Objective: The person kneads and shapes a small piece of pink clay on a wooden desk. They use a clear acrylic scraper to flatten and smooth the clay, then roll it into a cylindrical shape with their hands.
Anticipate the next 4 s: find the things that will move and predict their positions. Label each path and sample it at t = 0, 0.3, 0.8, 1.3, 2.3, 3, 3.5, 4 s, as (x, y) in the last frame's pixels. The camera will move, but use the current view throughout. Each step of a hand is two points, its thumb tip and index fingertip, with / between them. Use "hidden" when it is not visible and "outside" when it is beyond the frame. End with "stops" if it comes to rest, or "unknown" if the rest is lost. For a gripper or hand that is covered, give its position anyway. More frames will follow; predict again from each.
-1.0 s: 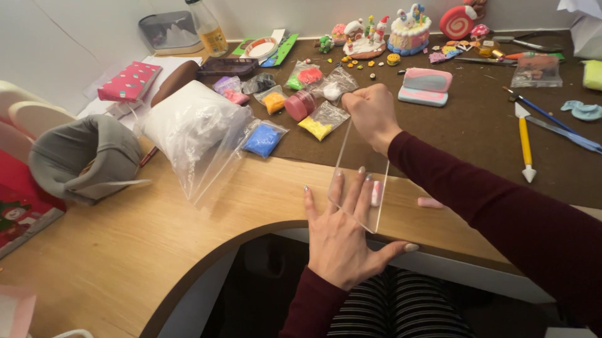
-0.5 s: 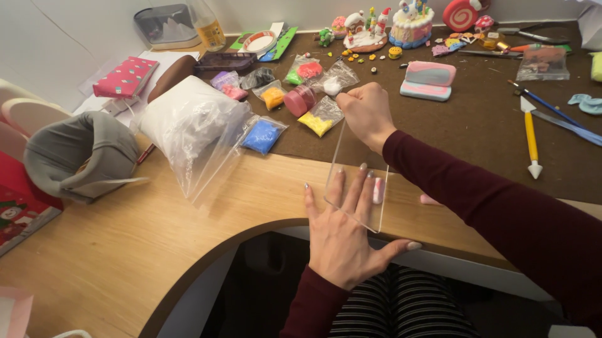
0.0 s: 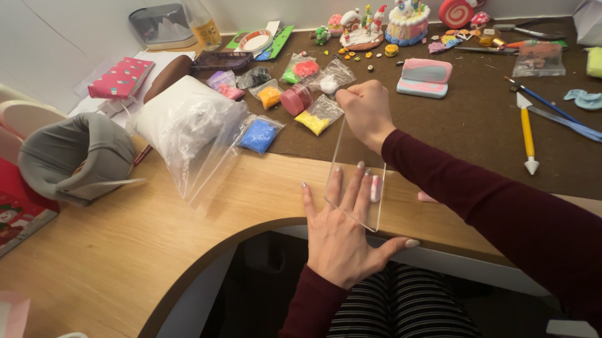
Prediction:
clear acrylic scraper sheet: (357, 170) (363, 169) (369, 171) (401, 139) (377, 199) (423, 177) (436, 172) (446, 151)
left hand: (414, 241)/(374, 173) (417, 243)/(375, 173) (415, 243)/(378, 174) (416, 243)/(367, 173) (345, 238)/(348, 213) (369, 235)/(378, 228) (377, 229)/(384, 224) unknown
right hand: (343, 98)/(362, 111) (351, 94)/(370, 108) (357, 95)/(381, 108) (424, 48)/(424, 49) (374, 150)/(365, 139) (445, 151)/(421, 126) (453, 132)/(431, 121) (453, 122)/(430, 108)

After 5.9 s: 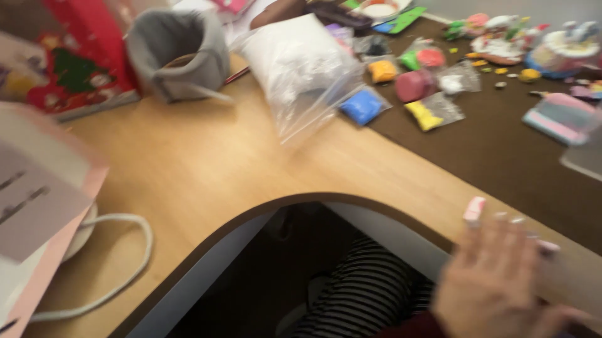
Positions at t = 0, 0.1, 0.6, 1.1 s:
clear acrylic scraper sheet: hidden hidden (582, 237) (530, 211)
left hand: (591, 318)/(534, 243) (516, 277)/(501, 230) (458, 239)/(464, 191) (466, 272)/(470, 192)

